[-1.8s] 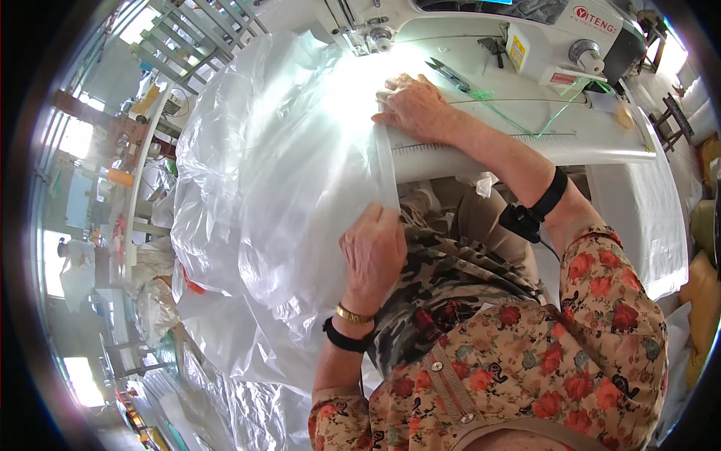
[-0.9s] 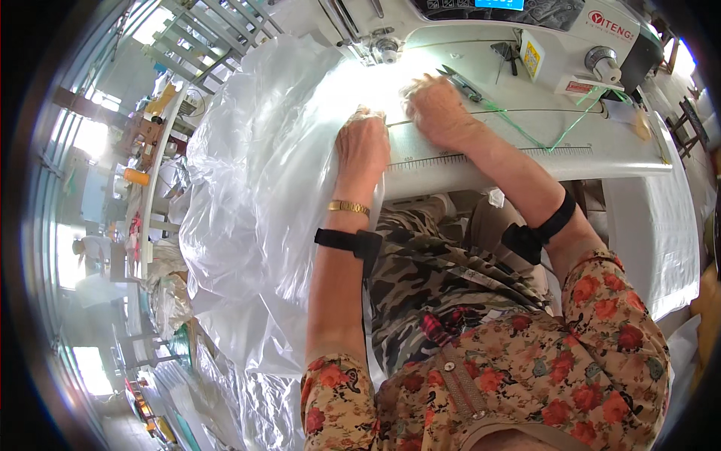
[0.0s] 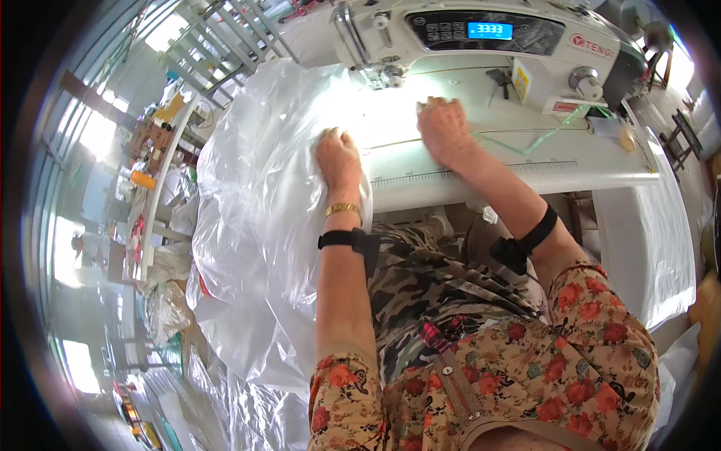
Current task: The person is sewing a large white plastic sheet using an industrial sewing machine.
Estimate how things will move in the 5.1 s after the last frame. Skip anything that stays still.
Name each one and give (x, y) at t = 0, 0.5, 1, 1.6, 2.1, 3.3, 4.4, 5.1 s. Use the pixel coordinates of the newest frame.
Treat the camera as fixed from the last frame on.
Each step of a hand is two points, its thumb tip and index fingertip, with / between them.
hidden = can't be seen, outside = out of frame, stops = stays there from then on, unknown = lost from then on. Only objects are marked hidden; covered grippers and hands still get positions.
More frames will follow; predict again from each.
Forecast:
dark metal thread snips with green cord: (434, 106) (392, 120) (445, 125) (464, 115) stops
white sewing thread: hidden hidden hidden hidden hidden (339, 99) (372, 89) (327, 113)
left hand: (345, 137)/(344, 138) (346, 142)/(346, 135) (349, 143)/(347, 143) (347, 140)/(345, 141) (357, 136)/(351, 126) (349, 90)/(345, 91) (370, 88)/(370, 89) (325, 101)/(324, 103)
right hand: (422, 123)/(425, 115) (389, 135)/(396, 129) (437, 135)/(442, 126) (460, 120)/(469, 116) (457, 121)/(464, 116) (460, 126)/(464, 114) stops

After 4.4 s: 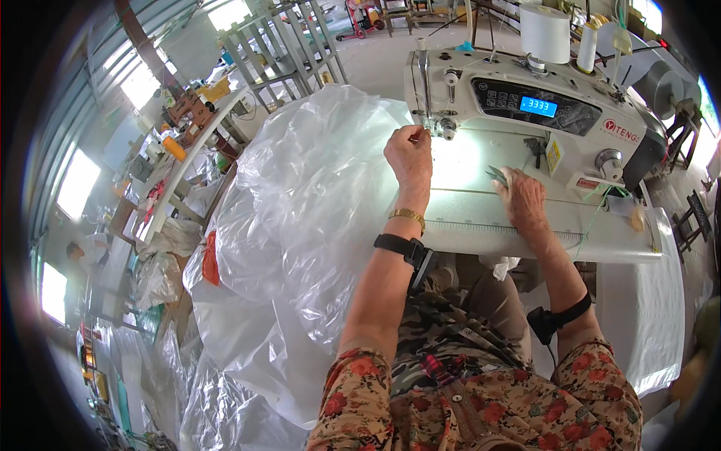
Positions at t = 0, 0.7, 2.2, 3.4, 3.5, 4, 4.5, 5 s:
white sewing thread: (424, 132) (380, 143) (453, 272) (473, 247) (468, 255) (502, 269) (491, 266) (495, 272)
left hand: (422, 131)/(422, 131) (381, 132)/(379, 133) (452, 295)/(450, 290) (523, 329)/(540, 309) (524, 331)/(544, 324) (490, 286)/(493, 278) (484, 271)/(486, 267) (486, 273)/(488, 268)
right hand: (498, 184)/(504, 173) (495, 185)/(502, 173) (469, 254)/(454, 256) (549, 323)/(559, 317) (582, 323)/(585, 323) (511, 276)/(510, 268) (504, 263)/(499, 267) (527, 256)/(518, 264)

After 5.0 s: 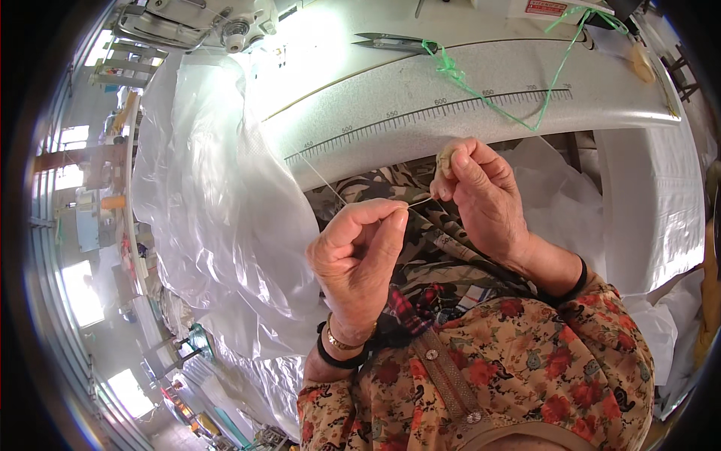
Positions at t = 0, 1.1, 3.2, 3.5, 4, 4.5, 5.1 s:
white sewing thread: (413, 204) (387, 211) (255, 80) (251, 73) stops
left hand: (397, 212)/(395, 204) (377, 217)/(373, 213) (250, 85)/(252, 80) (252, 82)/(251, 78) (250, 68)/(251, 66) (243, 67)/(248, 62) (244, 63)/(247, 63)
right hand: (467, 156)/(456, 172) (441, 112)/(436, 134) unknown

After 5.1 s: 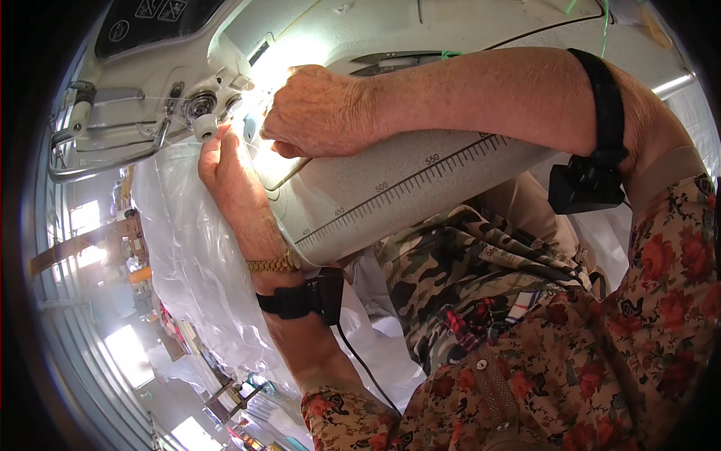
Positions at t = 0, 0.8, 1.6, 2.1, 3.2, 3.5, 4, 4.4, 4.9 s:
white sewing thread: (239, 127) (237, 125) (248, 126) (258, 118) (273, 113) (266, 108) (268, 104) stops
left hand: (228, 126)/(232, 122) (220, 122)/(233, 131) (237, 116)/(242, 121) (249, 112)/(247, 115) (272, 116)/(268, 111) (267, 112)/(266, 114) (262, 110)/(259, 112) (265, 108)/(263, 112) (268, 109)/(266, 106)
right hand: (286, 145)/(299, 131) (278, 146)/(285, 128) (265, 115)/(265, 90) (269, 100)/(274, 74) (291, 106)/(288, 91) (295, 108)/(276, 76) (300, 99)/(276, 63) (287, 93)/(282, 64) (303, 93)/(280, 53)

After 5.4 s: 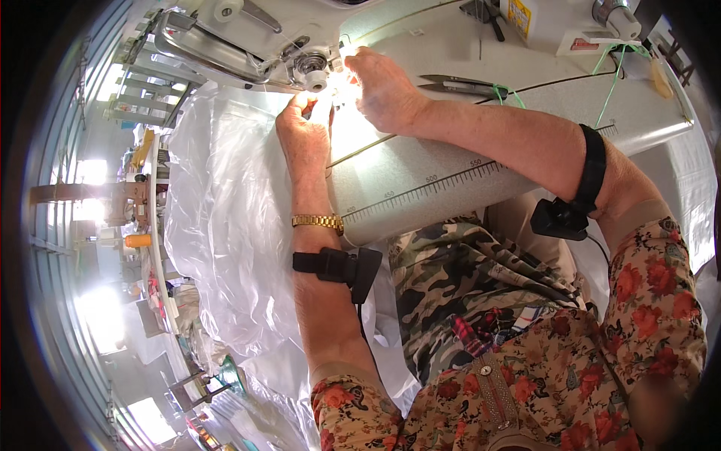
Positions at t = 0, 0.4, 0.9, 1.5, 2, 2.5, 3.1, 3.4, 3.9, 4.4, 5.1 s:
white sewing thread: (329, 95) (325, 95) (326, 95) (327, 96) (328, 95) (333, 92) (338, 92) (337, 90) (332, 93) (312, 93) (289, 99)
left hand: (328, 94)/(326, 98) (321, 101)/(320, 95) (322, 100)/(322, 99) (320, 103)/(320, 98) (324, 97)/(324, 98) (326, 94)/(325, 92) (331, 92)/(330, 89) (331, 90)/(331, 89) (328, 96)/(329, 92) (299, 102)/(307, 98) (301, 103)/(303, 96)
right hand: (356, 89)/(354, 76) (363, 96)/(348, 62) (362, 99)/(347, 62) (364, 100)/(347, 63) (365, 99)/(346, 62) (354, 92)/(353, 77) (353, 91)/(350, 73) (349, 94)/(345, 72) (354, 94)/(346, 75) (355, 126)/(346, 108) (357, 120)/(352, 103)

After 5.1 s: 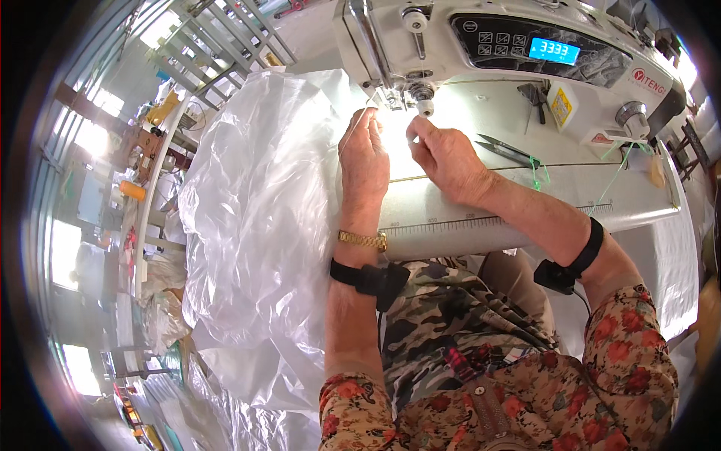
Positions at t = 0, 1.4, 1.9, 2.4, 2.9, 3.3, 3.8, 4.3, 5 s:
white sewing thread: (364, 113) (389, 121) (378, 130) (386, 133) (393, 121) (385, 118) (388, 121) (391, 116) hidden
left hand: (374, 121)/(375, 115) (385, 116)/(354, 107) (371, 123)/(371, 127) (384, 130)/(385, 132) (376, 116)/(380, 116) (368, 116)/(371, 114) (375, 118)/(376, 117) (370, 114)/(372, 112) (334, 115)/(339, 107)
right hand: (415, 152)/(416, 137) (410, 169)/(410, 158) (405, 158)/(408, 150) (400, 159)/(399, 147) (403, 124)/(411, 136) (390, 120)/(399, 132) (401, 118)/(404, 132) (408, 141)/(406, 129) (520, 189)/(509, 187)

